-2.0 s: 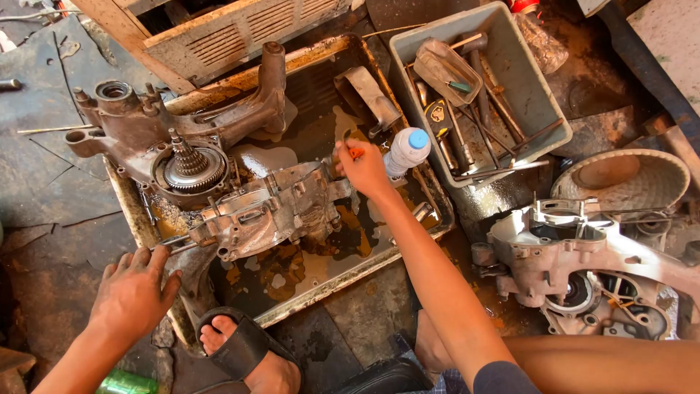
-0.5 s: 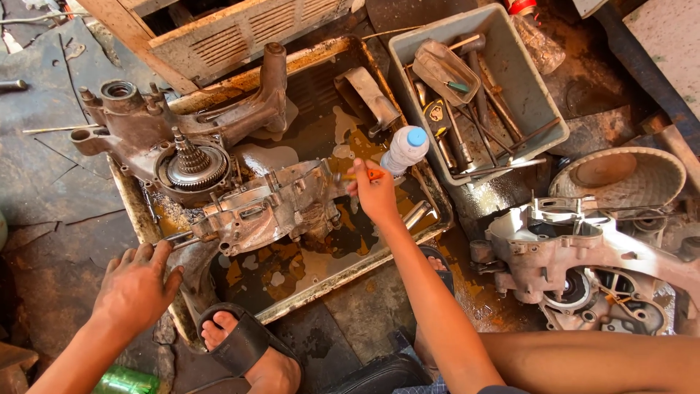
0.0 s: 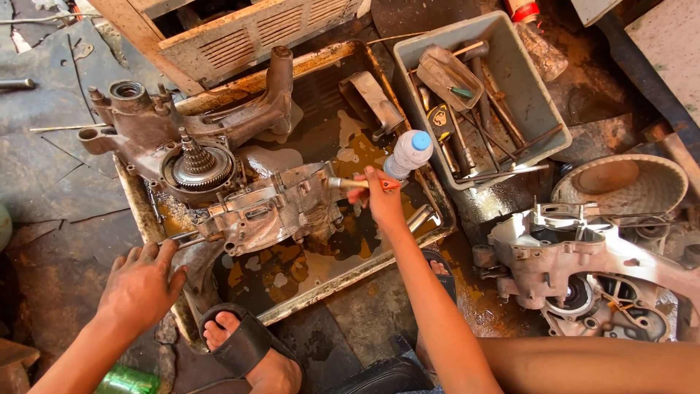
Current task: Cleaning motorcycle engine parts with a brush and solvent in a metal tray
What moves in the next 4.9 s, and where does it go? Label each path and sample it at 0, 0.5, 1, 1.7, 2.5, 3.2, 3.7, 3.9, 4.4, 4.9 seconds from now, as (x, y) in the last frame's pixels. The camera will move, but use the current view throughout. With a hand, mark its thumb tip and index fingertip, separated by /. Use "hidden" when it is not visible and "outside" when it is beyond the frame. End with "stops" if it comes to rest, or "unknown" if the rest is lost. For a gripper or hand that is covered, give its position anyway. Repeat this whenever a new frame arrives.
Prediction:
orange-handled paintbrush: (361, 184) (360, 182) (365, 194) (360, 194) (344, 208) (339, 224) (317, 262) (336, 242) (295, 279) (314, 266)
right hand: (367, 171)/(353, 178) (369, 168)/(355, 177) (364, 185)/(360, 197) (357, 185)/(354, 199) (348, 201)/(338, 207) (331, 223)/(323, 227) (309, 260)/(310, 258) (330, 248)/(327, 237) (297, 274)/(279, 269) (306, 264)/(299, 252)

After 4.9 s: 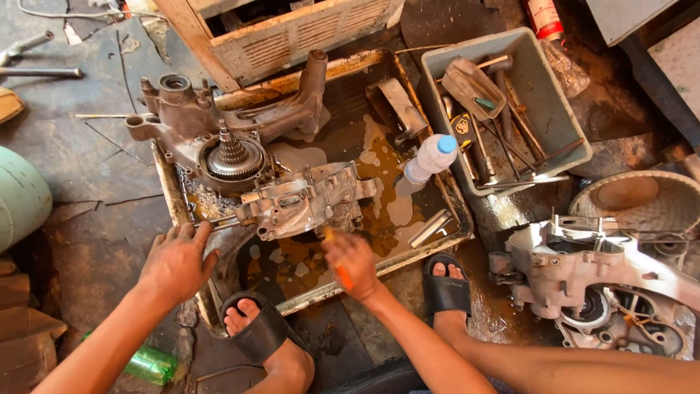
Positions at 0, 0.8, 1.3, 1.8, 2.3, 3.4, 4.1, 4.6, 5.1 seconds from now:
orange-handled paintbrush: (336, 257) (333, 256) (335, 256) (335, 260) (353, 264) (340, 262) (364, 231) (365, 230) (346, 242)
right hand: (328, 254)/(322, 242) (327, 257)/(323, 248) (327, 259)/(324, 251) (330, 266)/(337, 266) (351, 264)/(352, 256) (336, 267)/(344, 269) (363, 233)/(367, 238) (358, 228)/(354, 236) (340, 241)/(342, 249)

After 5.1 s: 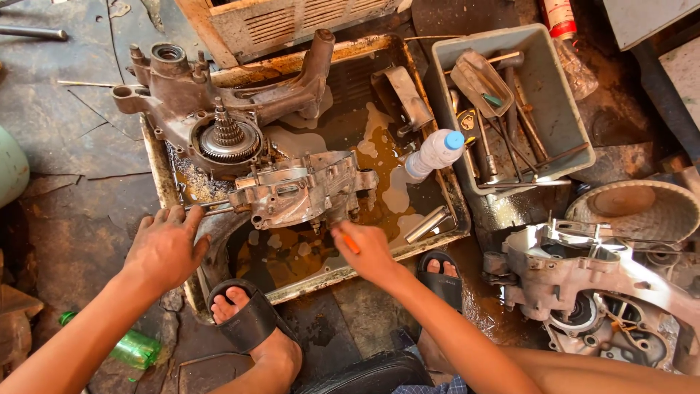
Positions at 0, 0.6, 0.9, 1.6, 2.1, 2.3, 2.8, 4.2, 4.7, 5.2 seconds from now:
orange-handled paintbrush: (343, 235) (326, 236) (343, 233) (358, 191) (357, 196) (361, 187) (350, 144) (347, 179) (355, 182) (359, 191)
left hand: (208, 239)/(197, 216) (208, 242)/(197, 220) (208, 242)/(197, 219) (209, 241)/(197, 220) (208, 242)/(197, 221) (208, 241)/(196, 220) (210, 240)/(201, 218) (234, 220)/(230, 210) (218, 245)/(212, 217) (216, 235)/(209, 218)
right hand: (337, 234)/(339, 242) (318, 235)/(327, 234) (339, 240)/(343, 236) (360, 188)/(347, 185) (353, 191)/(340, 193) (358, 179)/(345, 188) (344, 136)/(341, 152) (363, 171)/(357, 174) (373, 180)/(377, 183) (377, 188)/(377, 192)

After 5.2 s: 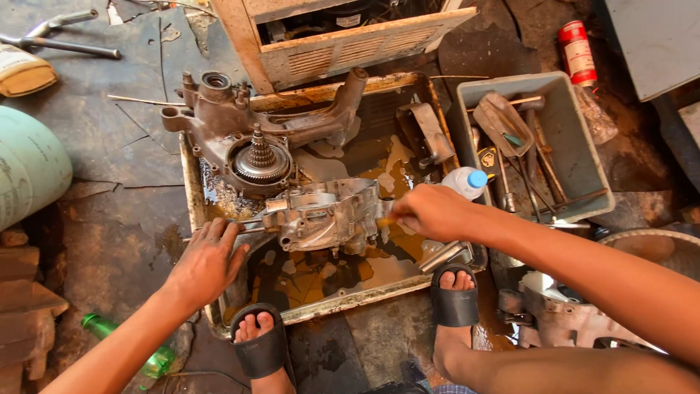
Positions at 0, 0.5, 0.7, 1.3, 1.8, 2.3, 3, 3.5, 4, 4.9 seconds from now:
orange-handled paintbrush: (385, 221) (381, 219) (381, 195) (382, 203) (373, 188) (364, 186) (365, 195) (365, 187) (367, 188) (380, 191)
right hand: (403, 220)/(402, 223) (401, 220)/(395, 221) (400, 203)/(396, 205) (404, 213)/(400, 217) (395, 190)/(390, 193) (393, 191)/(386, 193) (388, 186)/(387, 196) (386, 177)/(388, 175) (385, 185)/(384, 190) (395, 188)/(396, 190)

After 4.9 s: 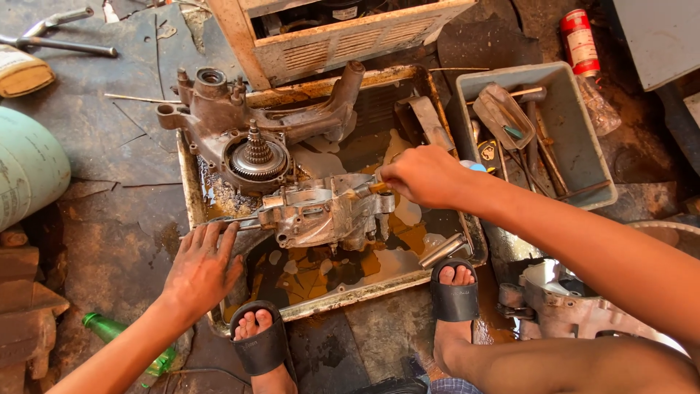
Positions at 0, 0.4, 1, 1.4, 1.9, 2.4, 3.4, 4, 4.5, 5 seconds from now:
orange-handled paintbrush: (377, 186) (374, 187) (398, 187) (394, 188) (391, 196) (399, 190) (404, 198) (401, 209) (386, 211) (392, 211)
right hand: (392, 184)/(393, 185) (389, 184)/(388, 186) (411, 183)/(415, 192) (400, 187)/(400, 190) (398, 195)/(400, 200) (407, 189)/(407, 194) (409, 202)/(409, 205) (431, 208)/(422, 220) (395, 213)/(405, 213) (409, 208)/(414, 217)

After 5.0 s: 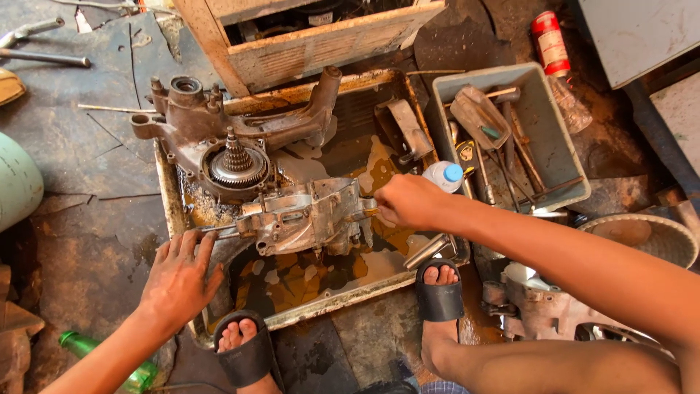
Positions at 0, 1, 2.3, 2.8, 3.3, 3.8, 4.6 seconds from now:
orange-handled paintbrush: (371, 211) (300, 222) hidden (286, 263) (266, 266) (265, 245) (263, 211)
right hand: (388, 207)/(393, 216) (330, 229)/(317, 226) (341, 229)/(329, 230) (329, 258)/(309, 251) (301, 258)/(298, 265) (293, 244)/(294, 250) (324, 210)/(308, 212)

